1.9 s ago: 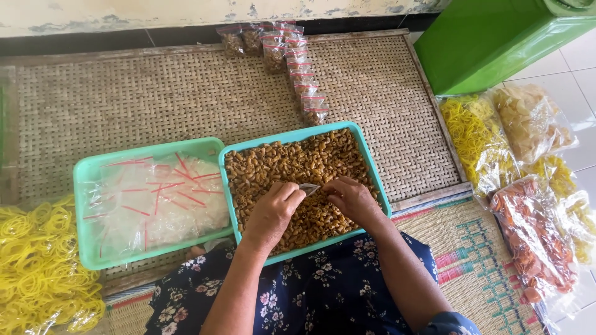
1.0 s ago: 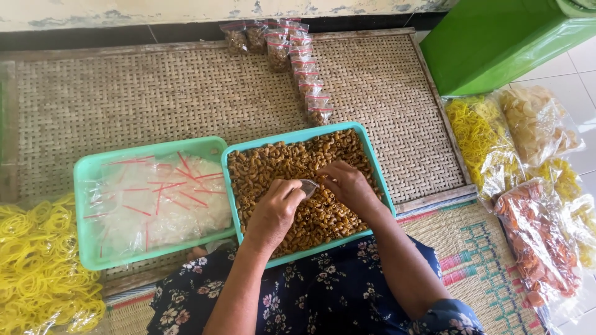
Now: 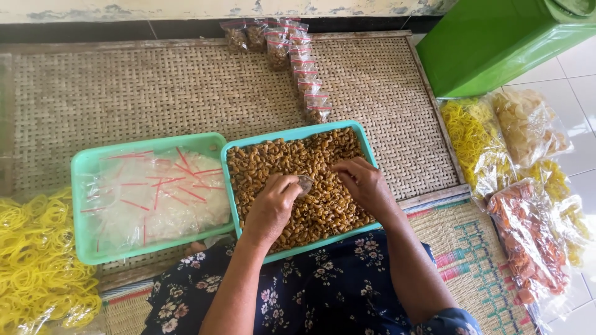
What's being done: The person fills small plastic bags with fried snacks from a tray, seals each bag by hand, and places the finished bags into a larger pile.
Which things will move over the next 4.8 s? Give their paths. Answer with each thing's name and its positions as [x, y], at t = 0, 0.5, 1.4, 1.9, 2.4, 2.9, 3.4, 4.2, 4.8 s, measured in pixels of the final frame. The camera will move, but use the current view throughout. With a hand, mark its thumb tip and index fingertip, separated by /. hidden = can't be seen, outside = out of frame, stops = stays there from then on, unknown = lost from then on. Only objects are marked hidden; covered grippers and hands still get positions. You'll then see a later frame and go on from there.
small clear plastic zip bag: [304, 184] [304, 183] [305, 184] [304, 183] [306, 183] [305, 184] [304, 184] [304, 189] [320, 190]
left hand: [291, 192]/[298, 191] [290, 192]/[298, 191] [291, 190]/[298, 190] [292, 190]/[299, 190] [294, 190]/[298, 192] [293, 191]/[298, 192] [292, 190]/[298, 191] [292, 193]/[297, 195] [306, 192]/[309, 197]
right hand: [340, 175]/[334, 169] [334, 181]/[324, 171] [341, 139]/[333, 131] [324, 147]/[321, 138] [328, 169]/[329, 165] [323, 148]/[314, 148] [317, 156]/[315, 150] [332, 171]/[328, 165] [348, 181]/[346, 179]

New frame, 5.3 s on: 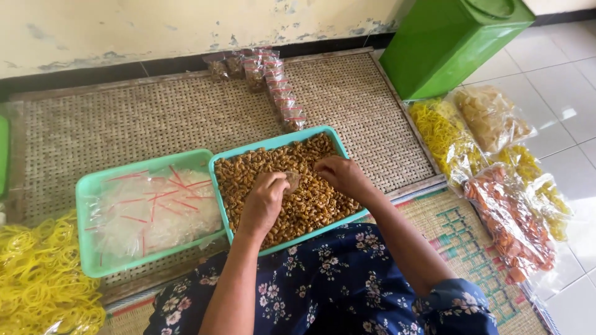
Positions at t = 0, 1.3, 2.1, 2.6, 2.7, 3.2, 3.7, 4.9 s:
right hand: [319, 175]/[317, 171] [322, 151]/[317, 143] [301, 165]/[295, 161] [306, 154]/[299, 147] [305, 155]/[299, 150] [301, 163]/[296, 159] [332, 190]/[327, 179] [312, 179]/[306, 169]

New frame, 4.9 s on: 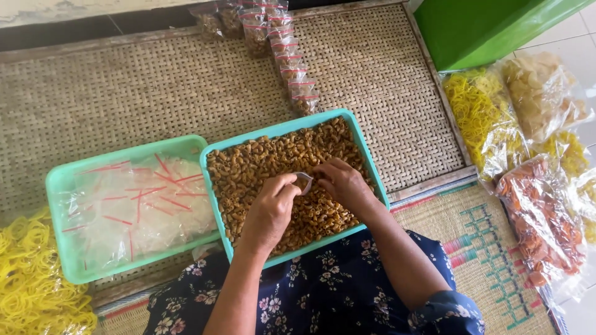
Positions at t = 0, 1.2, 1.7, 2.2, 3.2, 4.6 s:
right hand: [321, 182]/[315, 170] [341, 171]/[336, 164] [313, 182]/[306, 170] [321, 194]/[316, 185] [322, 206]/[317, 186] [324, 196]/[317, 189]

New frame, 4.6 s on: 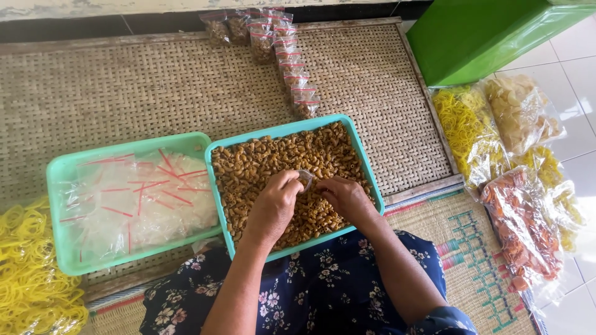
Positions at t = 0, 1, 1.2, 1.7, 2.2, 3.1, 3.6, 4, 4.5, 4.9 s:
right hand: [323, 195]/[316, 189] [334, 150]/[327, 135] [334, 153]/[329, 142] [328, 162]/[325, 158] [347, 150]/[343, 146] [317, 172]/[312, 171] [332, 162]/[328, 152] [332, 169]/[327, 162] [317, 167]/[308, 161] [334, 173]/[328, 164]

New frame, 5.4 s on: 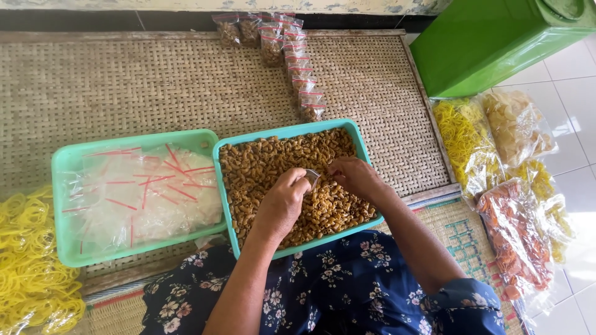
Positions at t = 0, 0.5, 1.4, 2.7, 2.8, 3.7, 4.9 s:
right hand: [336, 177]/[332, 175] [327, 167]/[323, 164] [330, 180]/[328, 176] [333, 166]/[328, 160] [326, 169]/[319, 166] [329, 170]/[326, 167] [322, 168]/[320, 163]

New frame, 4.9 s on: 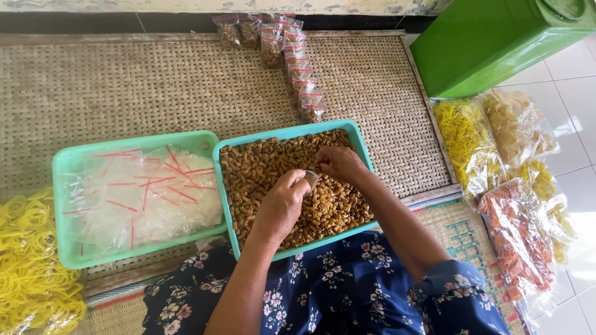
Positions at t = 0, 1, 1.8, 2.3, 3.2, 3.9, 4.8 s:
right hand: [324, 168]/[322, 163] [349, 176]/[343, 167] [339, 165]/[331, 156] [340, 168]/[337, 160] [332, 190]/[326, 181] [332, 180]/[329, 172] [327, 196]/[325, 191]

